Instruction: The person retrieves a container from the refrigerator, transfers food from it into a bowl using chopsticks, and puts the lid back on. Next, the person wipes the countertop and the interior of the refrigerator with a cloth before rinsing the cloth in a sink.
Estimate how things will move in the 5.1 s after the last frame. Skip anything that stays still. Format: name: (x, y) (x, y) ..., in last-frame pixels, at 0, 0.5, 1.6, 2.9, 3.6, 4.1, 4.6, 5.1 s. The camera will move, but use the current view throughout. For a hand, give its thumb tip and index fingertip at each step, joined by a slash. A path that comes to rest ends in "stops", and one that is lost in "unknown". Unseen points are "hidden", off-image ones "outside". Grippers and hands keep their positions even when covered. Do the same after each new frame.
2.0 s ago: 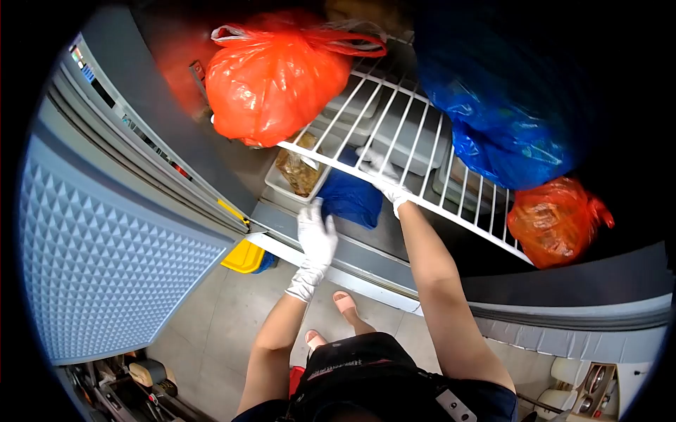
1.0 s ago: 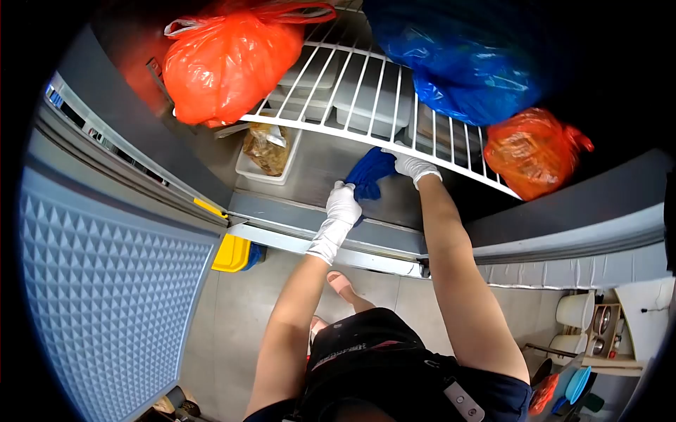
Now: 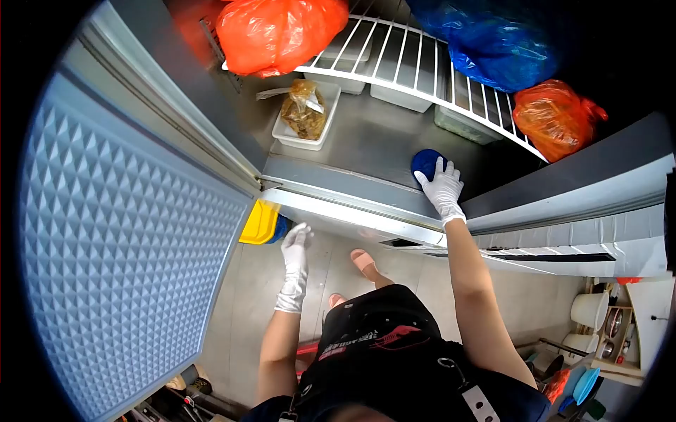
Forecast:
blue cleaning cloth: (427, 165) (384, 160) (358, 117) (297, 132) (374, 138) (354, 135) (335, 132) (348, 109)
white plastic tub with bagged food: (306, 114) (306, 114) (305, 110) (280, 215) (325, 147) (339, 133) (287, 145) (282, 167)
left hand: (303, 231)/(305, 224) (303, 266)/(307, 262) (289, 125)/(290, 134) (261, 268)/(259, 254) (302, 188)/(302, 184) (311, 168)/(310, 168) (263, 194)/(266, 187) (260, 219)/(258, 203)
right hand: (416, 175)/(443, 159) (377, 173)/(394, 163) (356, 135)/(357, 115) (291, 147)/(284, 134) (388, 130)/(377, 121) (355, 135)/(328, 135) (327, 147)/(326, 131) (336, 112)/(339, 98)

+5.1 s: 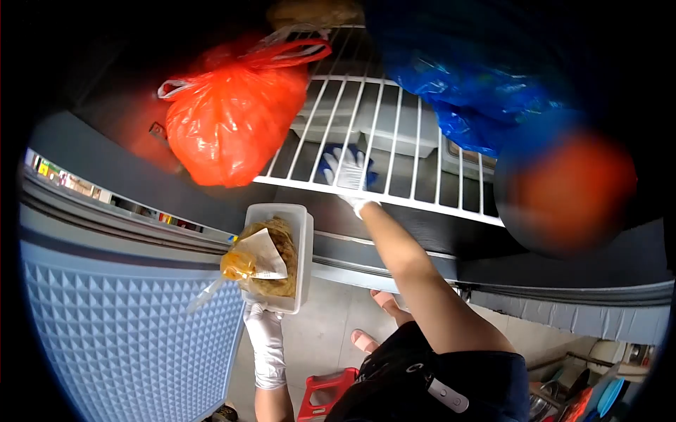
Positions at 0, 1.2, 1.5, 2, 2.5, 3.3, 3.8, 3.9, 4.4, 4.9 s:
blue cleaning cloth: (344, 166) (456, 227) (379, 201) (440, 187) (443, 203) (443, 203) (443, 203) hidden hidden hidden
white plastic tub with bagged food: (272, 258) (299, 218) (305, 194) (299, 181) (301, 180) (301, 180) hidden hidden hidden hidden
refrigerator door with quilted lining: (137, 332) (137, 332) (137, 332) (137, 332) (137, 332) (143, 390) outside (446, 346) (415, 252) (572, 316)
refrigerator door with quilted lining: (570, 319) (570, 319) (570, 319) (570, 319) (570, 319) (645, 278) (635, 262) (634, 261) (638, 281) (609, 407)
left hand: (261, 301)/(259, 283) (282, 249)/(280, 244) (289, 220)/(287, 222) (279, 213)/(286, 211) (242, 399)/(242, 395) outside (438, 404)/(441, 397) (462, 361)/(464, 359) (492, 309)/(488, 305) (455, 325)/(457, 321)
right hand: (331, 171)/(333, 155) (446, 234)/(443, 229) (379, 215)/(372, 207) (427, 201)/(440, 184) (533, 355)/(537, 349) (571, 321)/(572, 324) (577, 327)/(576, 323) (577, 325)/(575, 323) (573, 337)/(571, 343) outside

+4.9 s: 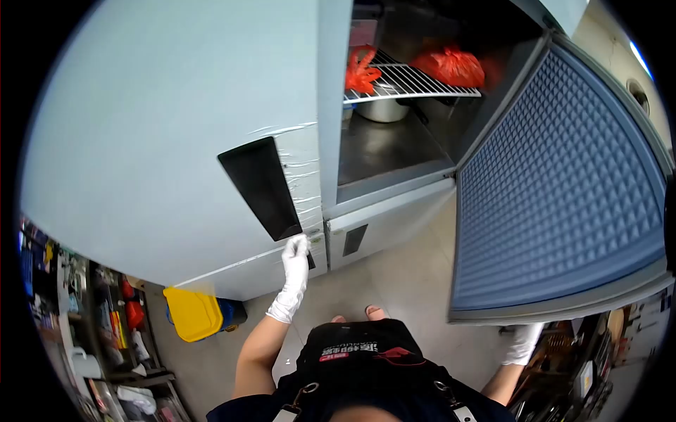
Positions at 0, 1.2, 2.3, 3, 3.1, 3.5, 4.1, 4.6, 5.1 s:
blue cleaning cloth: hidden hidden (348, 135) (348, 133) (347, 135) (355, 147) (350, 152) (406, 143) (422, 147)
refrigerator door with quilted lining: (560, 200) (542, 139) stops
left hand: (304, 239)/(305, 237) (332, 285)/(333, 287) (351, 262)/(349, 262) (330, 145)/(324, 146) (327, 147)/(320, 148) (330, 155)/(325, 160) (338, 177)/(336, 178) (393, 163)/(391, 162) (416, 159)/(415, 159)
right hand: (533, 296)/(536, 288) (283, 166)/(278, 167) (349, 139)/(346, 132) (361, 120)/(360, 113) (359, 126)/(354, 119) (364, 142)/(361, 141) (357, 143)/(350, 141) (415, 139)/(412, 136) (435, 148)/(433, 146)

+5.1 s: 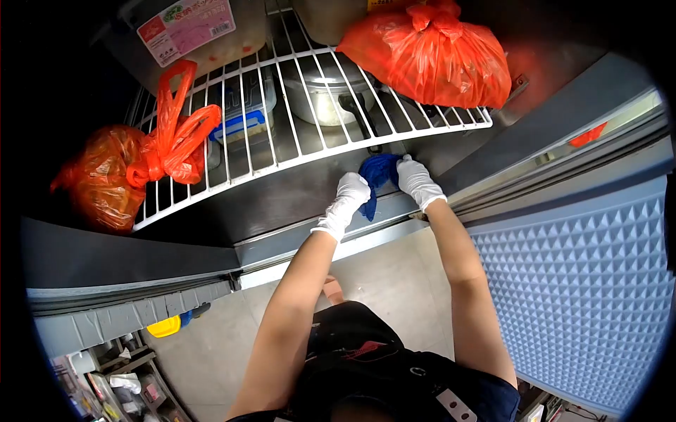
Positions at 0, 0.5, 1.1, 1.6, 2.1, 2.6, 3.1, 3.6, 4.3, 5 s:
blue cleaning cloth: (378, 175) (384, 170) (393, 168) (378, 167) (371, 165) (324, 170) (374, 171) (333, 177) (335, 219) outside
left hand: (369, 189)/(368, 187) (339, 190)/(343, 186) (268, 273)/(275, 271) (270, 295)/(277, 294) (269, 306)/(276, 303) (268, 305)/(275, 303) (267, 305)/(273, 303) (275, 303)/(282, 301) (279, 308)/(284, 308) (424, 382)/(431, 376)
right hand: (403, 171)/(402, 166) (375, 187)/(388, 163) (402, 166)/(413, 157) (358, 179)/(385, 158) (374, 170)/(379, 160) (317, 190)/(319, 171) (380, 184)/(377, 169) (338, 197)/(333, 180) (343, 223)/(331, 209) outside/(455, 419)

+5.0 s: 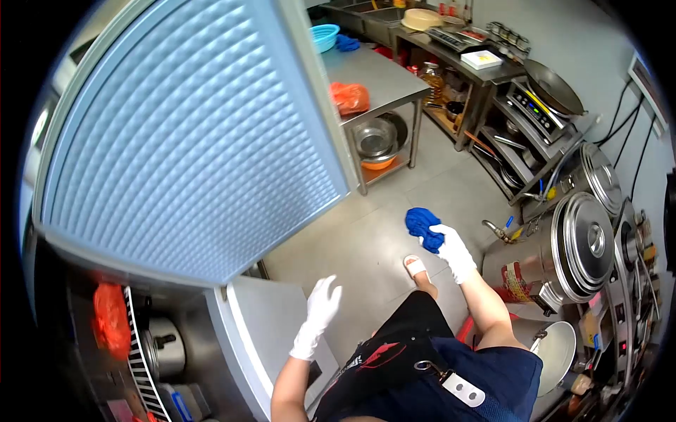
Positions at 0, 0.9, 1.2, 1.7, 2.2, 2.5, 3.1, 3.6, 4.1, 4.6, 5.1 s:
blue cleaning cloth: (425, 227) (454, 131) (417, 120) (309, 111) (265, 85) (254, 67) (272, 43) (296, 28) (328, 11) outside (387, 1)
refrigerator door with quilted lining: (195, 142) (310, 114) (318, 60) stops
left hand: (339, 289)/(335, 279) (401, 219)/(388, 231) (382, 206)/(371, 220) (289, 194)/(282, 204) (243, 122)/(238, 127) (224, 113)/(220, 120) (237, 68)/(235, 69) (266, 43)/(265, 44) (301, 24)/(302, 25) (344, 5)/(346, 6) (383, 2)/(388, 1)
right hand: (432, 229)/(420, 215) (459, 128)/(446, 126) (423, 116)/(408, 116) (315, 106)/(303, 111) (268, 82)/(263, 85) (257, 63)/(254, 66) (273, 40)/(275, 42) (296, 26)/(300, 28) (328, 9)/(333, 11) outside outside/(390, 1)

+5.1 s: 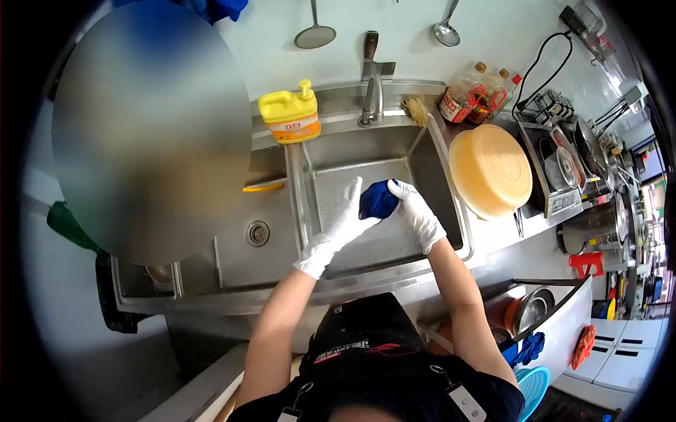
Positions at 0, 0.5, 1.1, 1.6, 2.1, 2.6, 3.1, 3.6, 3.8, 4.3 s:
blue cleaning cloth: (378, 200) (384, 203) (389, 192) (374, 201) (378, 193) (376, 164) (376, 174) (368, 173) (362, 172) (359, 159)
left hand: (374, 215)/(361, 186) (375, 196)/(383, 203) (389, 193)/(395, 200) (383, 210)/(373, 210) (378, 196)/(370, 189) (369, 156)/(372, 157) (361, 158)/(364, 156) (355, 158)/(354, 161) (354, 155)/(355, 157) (338, 128)/(345, 135)
right hand: (393, 180)/(383, 184) (384, 191)/(381, 193) (385, 181)/(383, 179) (369, 178)/(367, 186) (380, 179)/(375, 179) (383, 119)/(385, 109) (385, 145)/(379, 134) (373, 171)/(371, 172) (372, 177)/(373, 175) (380, 187)/(379, 184)

